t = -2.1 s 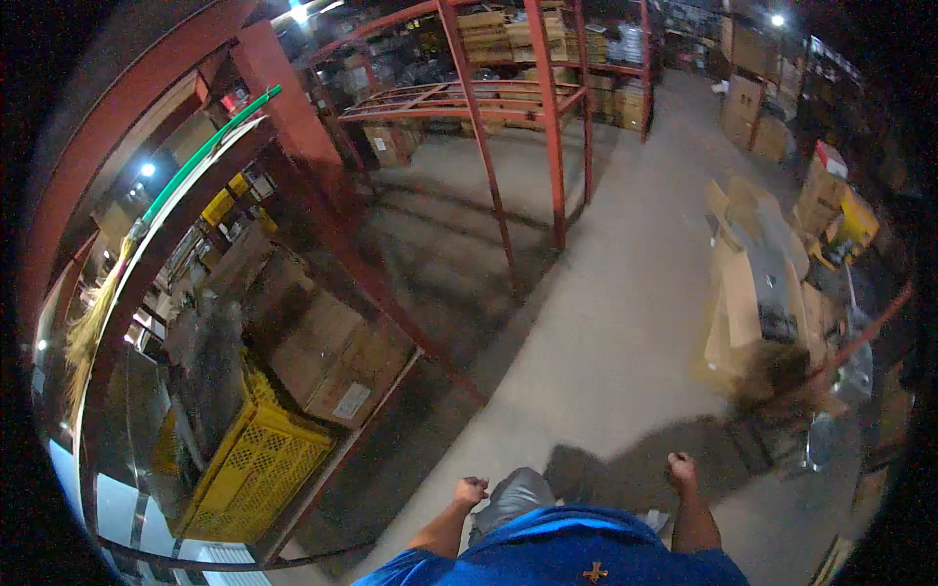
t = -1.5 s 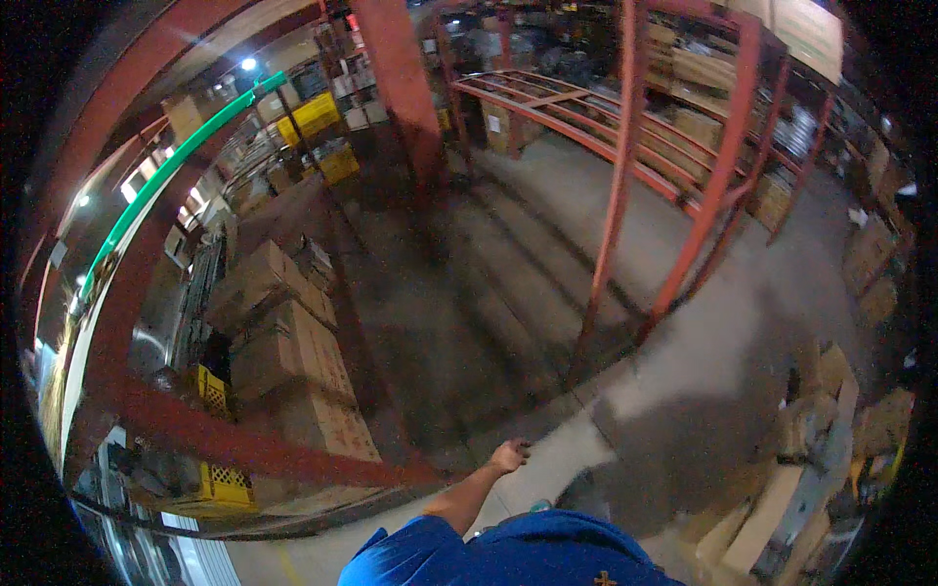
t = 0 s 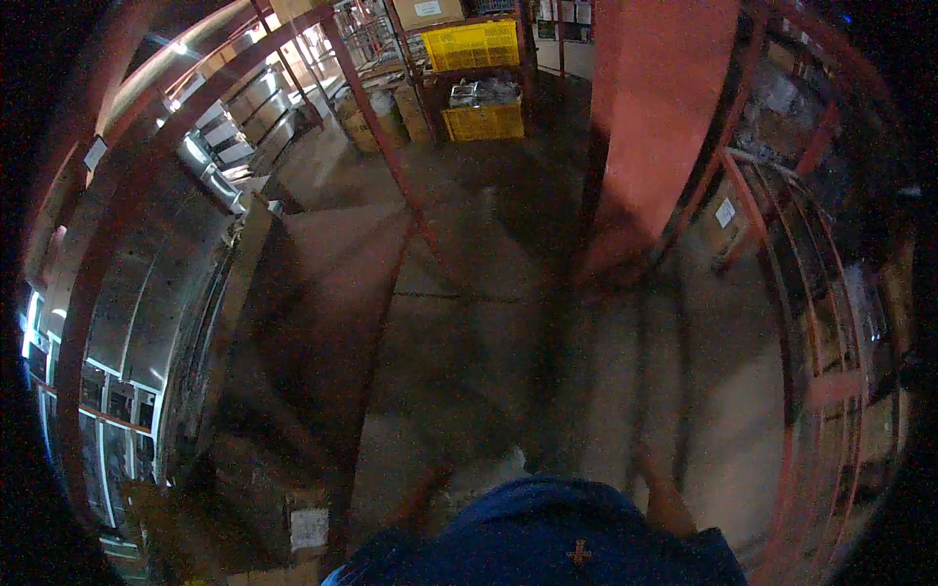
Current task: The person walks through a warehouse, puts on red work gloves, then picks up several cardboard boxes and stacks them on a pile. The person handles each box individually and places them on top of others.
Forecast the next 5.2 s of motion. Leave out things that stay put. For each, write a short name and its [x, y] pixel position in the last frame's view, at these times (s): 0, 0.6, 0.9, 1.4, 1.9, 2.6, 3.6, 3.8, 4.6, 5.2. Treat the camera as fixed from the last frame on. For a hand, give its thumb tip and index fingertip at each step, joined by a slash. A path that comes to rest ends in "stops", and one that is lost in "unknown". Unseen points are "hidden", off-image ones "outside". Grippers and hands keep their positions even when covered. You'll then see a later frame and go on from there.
left hand: [455, 469]/[450, 469] [490, 270]/[485, 273] [504, 192]/[502, 198] [492, 159]/[491, 165] [509, 86]/[507, 90] [533, 70]/[532, 73] [550, 37]/[550, 39] [546, 40]/[545, 42] [528, 34]/[526, 36] [486, 19]/[487, 21]
right hand: [631, 446]/[634, 445] [561, 250]/[566, 257] [547, 174]/[553, 179] [554, 120]/[559, 126] [587, 107]/[586, 113] [601, 60]/[601, 64] [591, 37]/[592, 39] [584, 32]/[584, 35] [559, 26]/[560, 29] [529, 19]/[530, 20]

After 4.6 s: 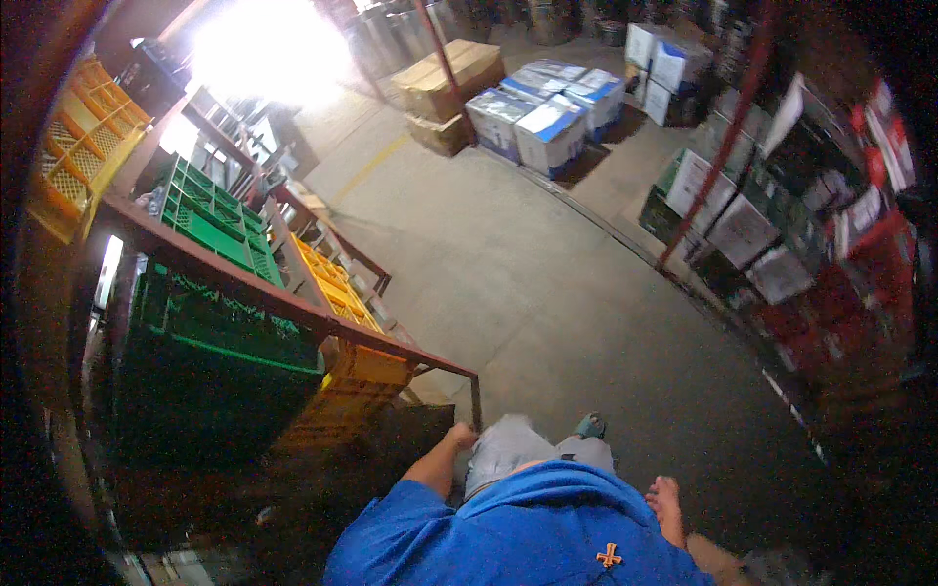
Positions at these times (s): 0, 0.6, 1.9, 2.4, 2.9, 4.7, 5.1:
red and grey work glove: hidden [250, 204] [192, 217] [228, 234] [198, 217] [192, 226] [192, 226]
left hand: [481, 437]/[477, 433] [403, 259]/[404, 269] [181, 209]/[178, 215] [237, 222]/[225, 228] [189, 190]/[190, 196] [335, 246]/[339, 253] [262, 230]/[260, 237]
right hand: [658, 474]/[657, 476] [659, 301]/[661, 306] [497, 155]/[501, 160] [502, 161]/[509, 165] [489, 162]/[494, 164] [502, 190]/[512, 197] [440, 168]/[447, 174]

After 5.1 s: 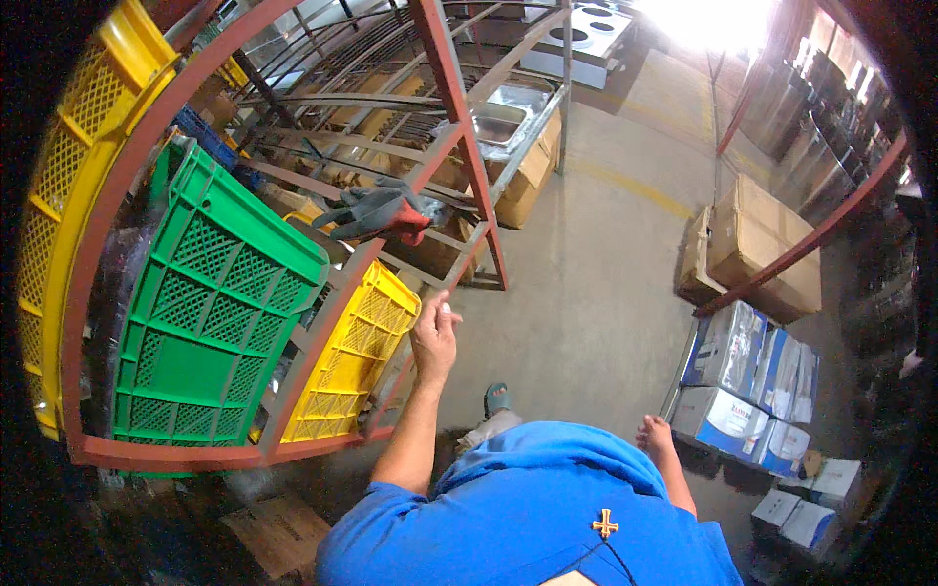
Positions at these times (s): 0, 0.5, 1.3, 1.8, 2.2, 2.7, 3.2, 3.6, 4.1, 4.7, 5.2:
red and grey work glove: [366, 211] [366, 211] [561, 260] [739, 440] [726, 422] [701, 392] [674, 328] [710, 342] [703, 370] [714, 369] [717, 375]
red and grey work glove: [399, 221] [399, 221] [558, 272] [733, 455] [718, 439] [689, 415] [694, 433] [710, 402] [724, 506] [695, 413] [702, 402]
left hand: [453, 307]/[447, 300] [435, 225]/[436, 224] [524, 251]/[534, 246] [707, 431]/[699, 436] [694, 431]/[706, 412] [676, 388]/[671, 383] [660, 304]/[656, 299] [676, 309]/[678, 315] [672, 354]/[678, 362] [704, 364]/[707, 354] [706, 372]/[712, 362]
right hand: [645, 417]/[641, 422] [590, 390]/[589, 392] [606, 491]/[600, 496] [714, 445]/[708, 431] [700, 430]/[694, 428] [684, 405]/[673, 409] [679, 420]/[680, 412] [704, 414]/[716, 391] [743, 520]/[754, 507] [704, 402]/[689, 413] [710, 389]/[701, 392]

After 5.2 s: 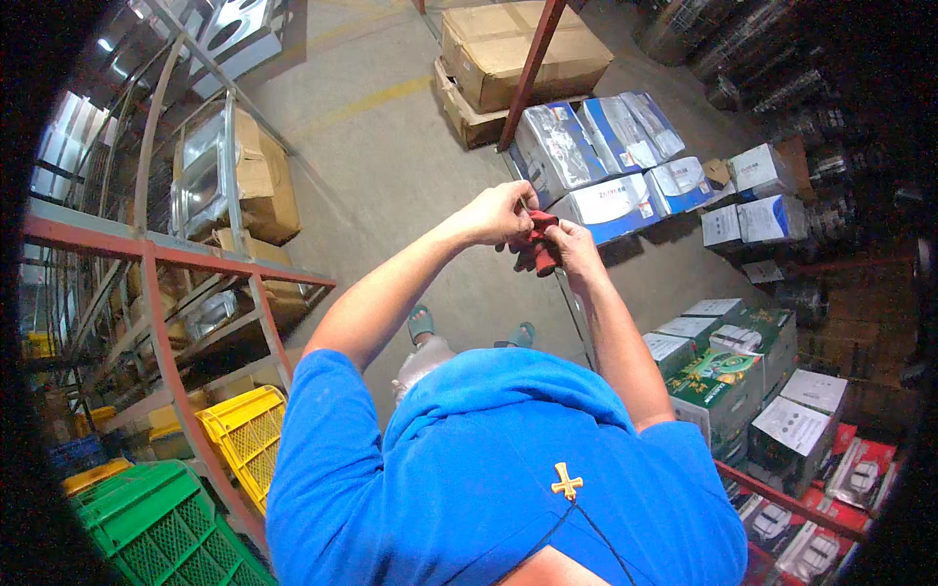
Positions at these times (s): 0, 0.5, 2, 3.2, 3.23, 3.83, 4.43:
red and grey work glove: [528, 231] [556, 232] [453, 278] [552, 298] [548, 297] [527, 277] [509, 287]
red and grey work glove: [545, 255] [581, 253] [603, 301] [602, 296] [599, 296] [586, 281] [571, 275]
left hand: [525, 222]/[524, 207] [554, 215]/[550, 204] [447, 261]/[443, 248] [564, 292]/[570, 290] [559, 287]/[564, 285] [524, 252]/[525, 257] [514, 252]/[513, 257]
right hand: [547, 229]/[541, 238] [562, 256]/[584, 251] [627, 294]/[616, 297] [639, 311]/[624, 284] [639, 311]/[625, 284] [623, 292]/[615, 272] [630, 282]/[618, 272]

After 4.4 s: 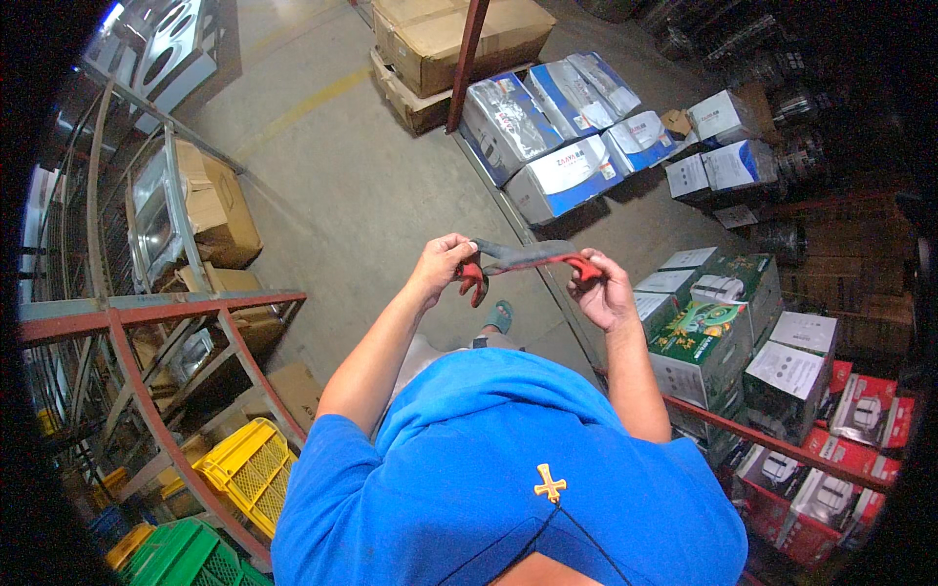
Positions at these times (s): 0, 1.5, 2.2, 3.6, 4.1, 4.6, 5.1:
red and grey work glove: [473, 281] [495, 175] [462, 311] [502, 294] [514, 310] [527, 327] [526, 307]
red and grey work glove: [536, 259] [493, 267] [567, 259] [519, 269] [542, 215] [539, 215] [562, 203]
left hand: [473, 244]/[473, 250] [513, 192]/[520, 177] [473, 272]/[469, 246] [524, 246]/[523, 251] [550, 258]/[544, 253] [569, 273]/[561, 264] [575, 269]/[570, 259]
right hand: [599, 258]/[585, 250] [539, 215]/[507, 247] [560, 265]/[565, 269] [522, 260]/[519, 268] [557, 223]/[552, 216] [575, 211]/[543, 196] [555, 184]/[546, 164]

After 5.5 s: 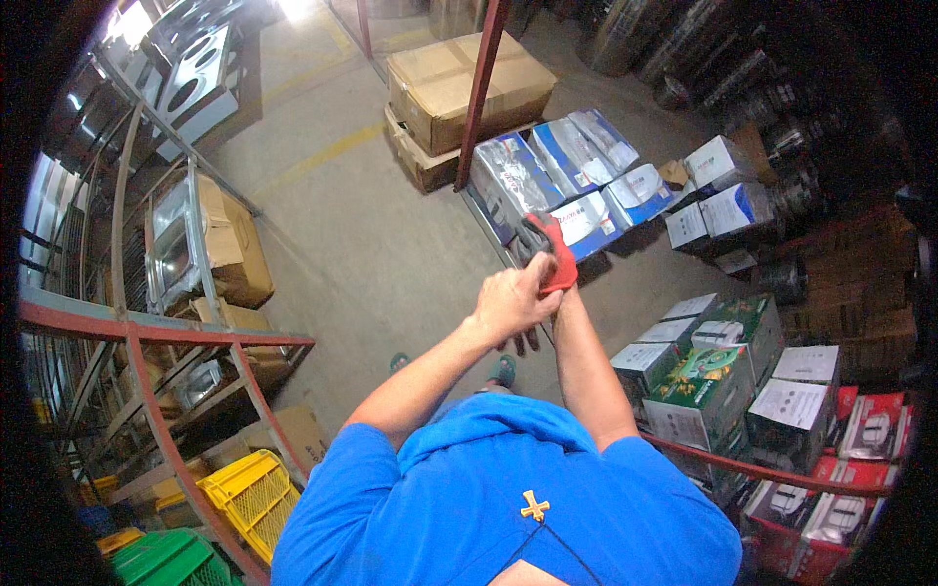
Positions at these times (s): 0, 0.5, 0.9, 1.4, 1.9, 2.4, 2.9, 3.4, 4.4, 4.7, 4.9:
red and grey work glove: [522, 338] [490, 286] [542, 334] [481, 286] [534, 299] [554, 332] [464, 280] [455, 298] [502, 310] [471, 316] [491, 313]
red and grey work glove: [547, 251] [526, 243] [558, 239] [578, 216] [600, 211] [589, 209] [582, 244] [560, 278] [587, 292] [577, 299] [574, 289]
left hand: [558, 291]/[548, 268] [566, 264]/[560, 261] [587, 286]/[576, 282] [535, 248]/[547, 228] [567, 254]/[570, 248] [574, 274]/[571, 263] [535, 203]/[527, 178] [519, 230]/[523, 211] [547, 262]/[541, 256] [544, 267]/[542, 253] [515, 233]/[521, 220]
right hand: [540, 232]/[533, 217] [538, 235]/[528, 227] [581, 199]/[533, 205] [628, 191]/[582, 168] [673, 197]/[614, 142] [663, 180]/[575, 129] [646, 194]/[538, 187] [616, 223]/[510, 213] [637, 242]/[545, 222] [615, 255]/[524, 229] [637, 240]/[556, 202]

